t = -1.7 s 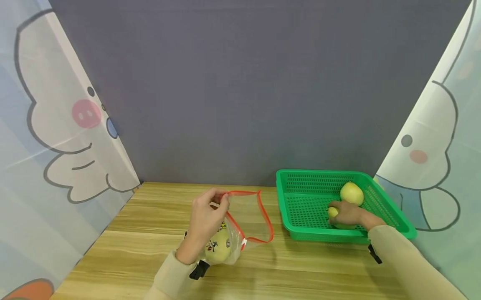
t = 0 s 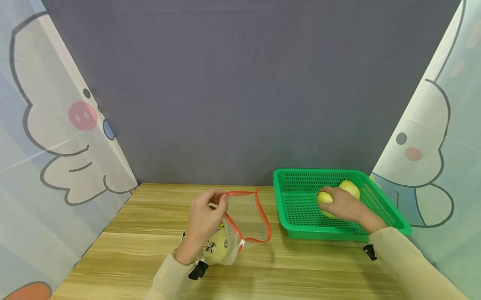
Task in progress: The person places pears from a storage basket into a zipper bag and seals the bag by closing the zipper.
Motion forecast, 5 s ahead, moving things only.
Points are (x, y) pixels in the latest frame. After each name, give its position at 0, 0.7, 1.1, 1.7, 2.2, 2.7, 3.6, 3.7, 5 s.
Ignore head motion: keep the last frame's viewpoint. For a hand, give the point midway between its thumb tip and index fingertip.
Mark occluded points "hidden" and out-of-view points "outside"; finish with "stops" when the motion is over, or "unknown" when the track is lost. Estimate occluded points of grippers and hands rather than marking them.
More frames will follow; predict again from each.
yellow pear: (328, 204) (319, 198) (313, 196) (296, 197) (279, 202) (265, 211) (255, 213) (243, 235) (241, 239)
right hand: (321, 201) (312, 193) (307, 190) (288, 193) (269, 200) (253, 211) (246, 213) (248, 212) (279, 193)

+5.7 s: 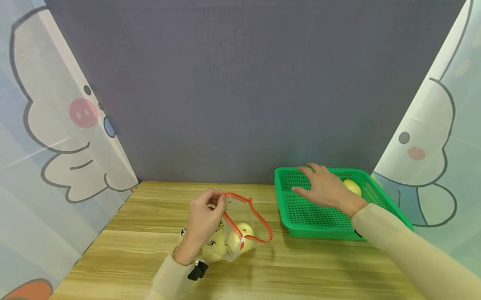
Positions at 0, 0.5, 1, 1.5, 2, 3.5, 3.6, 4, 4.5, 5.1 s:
yellow pear: (352, 189) (352, 189) (352, 189) (352, 189) (352, 189) (338, 197) (336, 197) (329, 193) (326, 186) (327, 183)
right hand: (298, 179) (310, 170) (318, 169) (331, 171) (337, 171) (332, 194) unknown

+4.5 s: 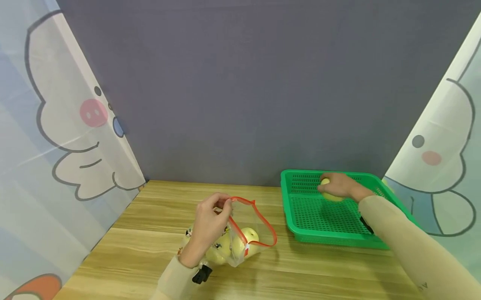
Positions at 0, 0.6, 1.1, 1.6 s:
yellow pear: (332, 190) (336, 187) (334, 190) (322, 198)
right hand: (322, 186) (326, 182) (323, 185) (314, 193)

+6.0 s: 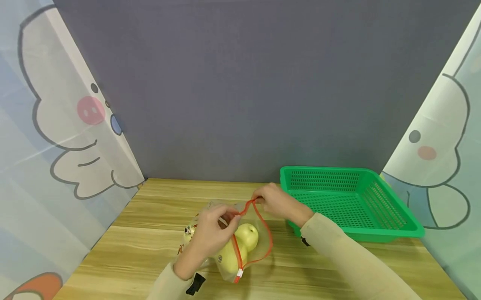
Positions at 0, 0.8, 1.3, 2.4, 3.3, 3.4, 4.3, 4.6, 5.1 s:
clear zipper bag with red seal: (235, 238) (222, 235) (224, 234) (241, 213) (249, 208) (249, 209) (248, 210) stops
yellow pear: (247, 237) (247, 237) (247, 237) (245, 212) (265, 216) (266, 217) (252, 214) (248, 217) (248, 217)
yellow pear: (233, 255) (233, 255) (233, 255) (228, 237) (238, 228) (238, 228) (237, 234) (242, 242) (242, 242)
left hand: (239, 222) (247, 288) (236, 293) (191, 208) (200, 179) (201, 179) (205, 181) stops
right hand: (253, 206) (257, 204) (262, 205) (285, 189) (302, 181) (300, 181) (290, 181) (285, 182) (263, 174)

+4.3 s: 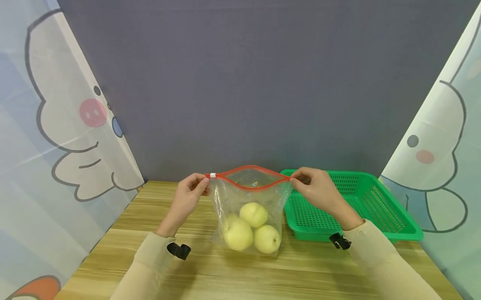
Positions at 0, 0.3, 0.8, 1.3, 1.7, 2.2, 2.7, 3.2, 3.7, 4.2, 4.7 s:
right hand: (291, 183) (285, 184) (265, 176) (223, 180) (213, 181) (208, 187) (211, 186) (217, 187) (223, 187) stops

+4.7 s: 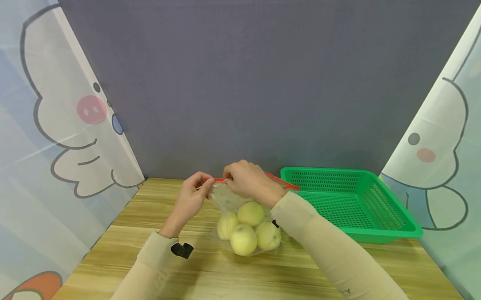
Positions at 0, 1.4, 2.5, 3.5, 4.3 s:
left hand: (212, 183) (208, 186) (203, 187) stops
right hand: (222, 184) (241, 186) (252, 189) (260, 192) (268, 191)

